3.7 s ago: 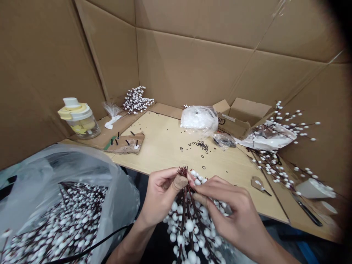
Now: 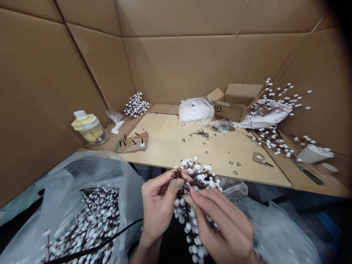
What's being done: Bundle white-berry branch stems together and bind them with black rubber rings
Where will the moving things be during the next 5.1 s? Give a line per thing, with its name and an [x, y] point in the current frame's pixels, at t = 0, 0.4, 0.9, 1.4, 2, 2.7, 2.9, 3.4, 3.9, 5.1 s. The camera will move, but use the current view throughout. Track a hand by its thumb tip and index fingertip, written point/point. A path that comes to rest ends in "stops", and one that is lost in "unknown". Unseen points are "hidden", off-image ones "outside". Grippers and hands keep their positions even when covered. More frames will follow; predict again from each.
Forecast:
bundle of white-berry branches: [193, 202] [205, 212] [207, 192] [203, 195] [200, 202] [207, 196] [208, 190] [204, 199] [210, 203] [207, 205]
black rubber ring: hidden hidden hidden hidden [215, 146] [209, 149] [208, 149] [210, 145] [207, 154] [212, 160]
left hand: [180, 179]/[188, 181] [195, 184]/[203, 189] [202, 181]/[211, 184] [207, 190]/[218, 193] [210, 199]/[210, 211] [195, 170]/[198, 180] [192, 169]/[194, 181] [208, 168]/[211, 180] [219, 176]/[223, 186] [220, 178]/[223, 188]
right hand: [196, 200]/[191, 200] [210, 205]/[205, 205] [215, 201]/[207, 198] [214, 194]/[219, 196] [208, 214]/[213, 199] [207, 152]/[207, 152] [209, 151]/[208, 152] [213, 148]/[212, 147] [209, 157]/[206, 162] [218, 160]/[211, 170]

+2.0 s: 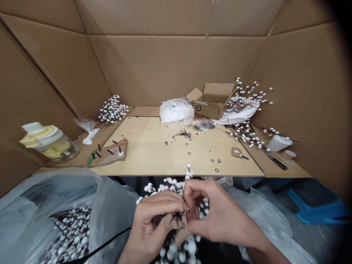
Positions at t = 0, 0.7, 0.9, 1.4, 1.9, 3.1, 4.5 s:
bundle of white-berry branches: [176, 220] [184, 210] [181, 206] [180, 214] [186, 219] [184, 221] [182, 217]
black rubber ring: [189, 153] [190, 152] [190, 152] [182, 155] [176, 168] [182, 174] [185, 173]
left hand: [184, 216]/[186, 229] [172, 181]/[176, 192] [165, 185]/[169, 196] [184, 178]/[188, 190] [195, 186]/[200, 195] [196, 187]/[200, 197] [191, 190]/[198, 200]
right hand: [186, 231]/[191, 211] [190, 154]/[190, 155] [192, 153]/[191, 155] [188, 156]/[187, 154] [183, 167]/[180, 172] [192, 168]/[186, 181] [203, 177]/[203, 187]

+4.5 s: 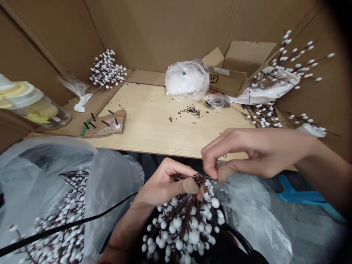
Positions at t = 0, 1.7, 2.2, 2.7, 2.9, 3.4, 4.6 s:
bundle of white-berry branches: [186, 219] [175, 210] [177, 219] [174, 223] [174, 225] [172, 228] [177, 217]
black rubber ring: [205, 177] hidden [202, 182] [206, 185] [201, 190] [198, 190] hidden
left hand: [202, 188]/[208, 198] [197, 185]/[209, 184] [197, 191]/[202, 199] [201, 200]/[207, 211] [204, 207]/[212, 223] [209, 213]/[217, 225] [183, 173]/[185, 161]

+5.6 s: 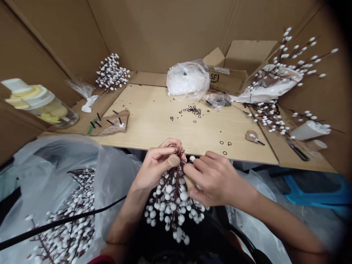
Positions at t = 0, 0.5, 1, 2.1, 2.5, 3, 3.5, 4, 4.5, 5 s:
bundle of white-berry branches: [176, 194] [177, 193] [182, 191] [186, 203] [189, 207] [191, 208] [191, 203] [196, 207] [197, 204] [190, 205]
left hand: [182, 158]/[186, 160] [183, 153]/[186, 160] [184, 151]/[188, 160] [189, 160]/[194, 169] [190, 156]/[193, 167] [190, 158]/[194, 162] [185, 150]/[189, 157] [184, 154]/[181, 160] [189, 148]/[196, 154] [191, 147]/[199, 151]
right hand: [191, 178]/[194, 176] [191, 167]/[197, 171] [203, 160]/[192, 160] [201, 165]/[186, 152] [197, 167]/[184, 149] [197, 168]/[183, 152] [199, 156]/[196, 151] [192, 156]/[186, 155] [204, 159]/[197, 160] [201, 157]/[194, 159]

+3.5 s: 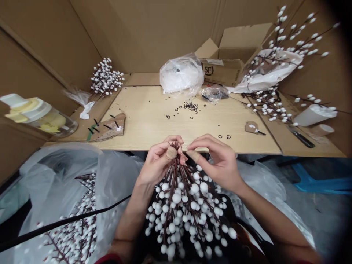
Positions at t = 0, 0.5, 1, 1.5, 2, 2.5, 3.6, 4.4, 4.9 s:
bundle of white-berry branches: [184, 202] [191, 205] [190, 203] [184, 205] [178, 202] [181, 200] [184, 212] [190, 192] [187, 191]
black rubber ring: hidden hidden hidden hidden [187, 152] [189, 150] [210, 146] [201, 142] [215, 174]
left hand: [177, 150]/[182, 156] [176, 153]/[175, 159] [181, 147]/[189, 152] [182, 145]/[191, 149] [183, 147]/[192, 148] [185, 145]/[192, 148] [191, 160]/[193, 150] [190, 166]/[195, 154] [204, 180]/[220, 175]
right hand: [192, 154]/[188, 149] [184, 155]/[178, 154] [196, 156]/[188, 159] [194, 154]/[186, 157] [196, 156]/[193, 157] [198, 156]/[198, 148] [266, 125]/[237, 154] [265, 115]/[198, 134] [260, 129]/[208, 179]

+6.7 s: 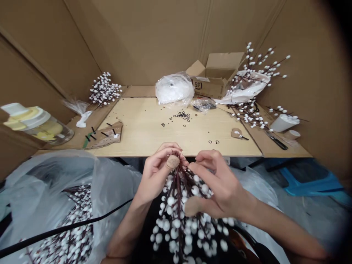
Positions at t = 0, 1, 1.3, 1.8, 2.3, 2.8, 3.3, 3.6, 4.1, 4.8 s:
left hand: [179, 158]/[185, 160] [176, 161]/[181, 160] [177, 161]/[181, 160] [175, 160]/[180, 159] [177, 160]/[180, 160] [171, 159]/[177, 161] [170, 160]/[177, 161] [171, 159]/[178, 160] [173, 158]/[178, 160] [175, 154]/[181, 157]
right hand: [188, 205]/[189, 167] [183, 193]/[181, 166] [183, 193]/[180, 168] [185, 197]/[181, 163] [186, 195]/[181, 166] [185, 185]/[177, 161] [185, 184]/[176, 162] [188, 185]/[179, 161] [187, 182]/[179, 162] [187, 172]/[184, 153]

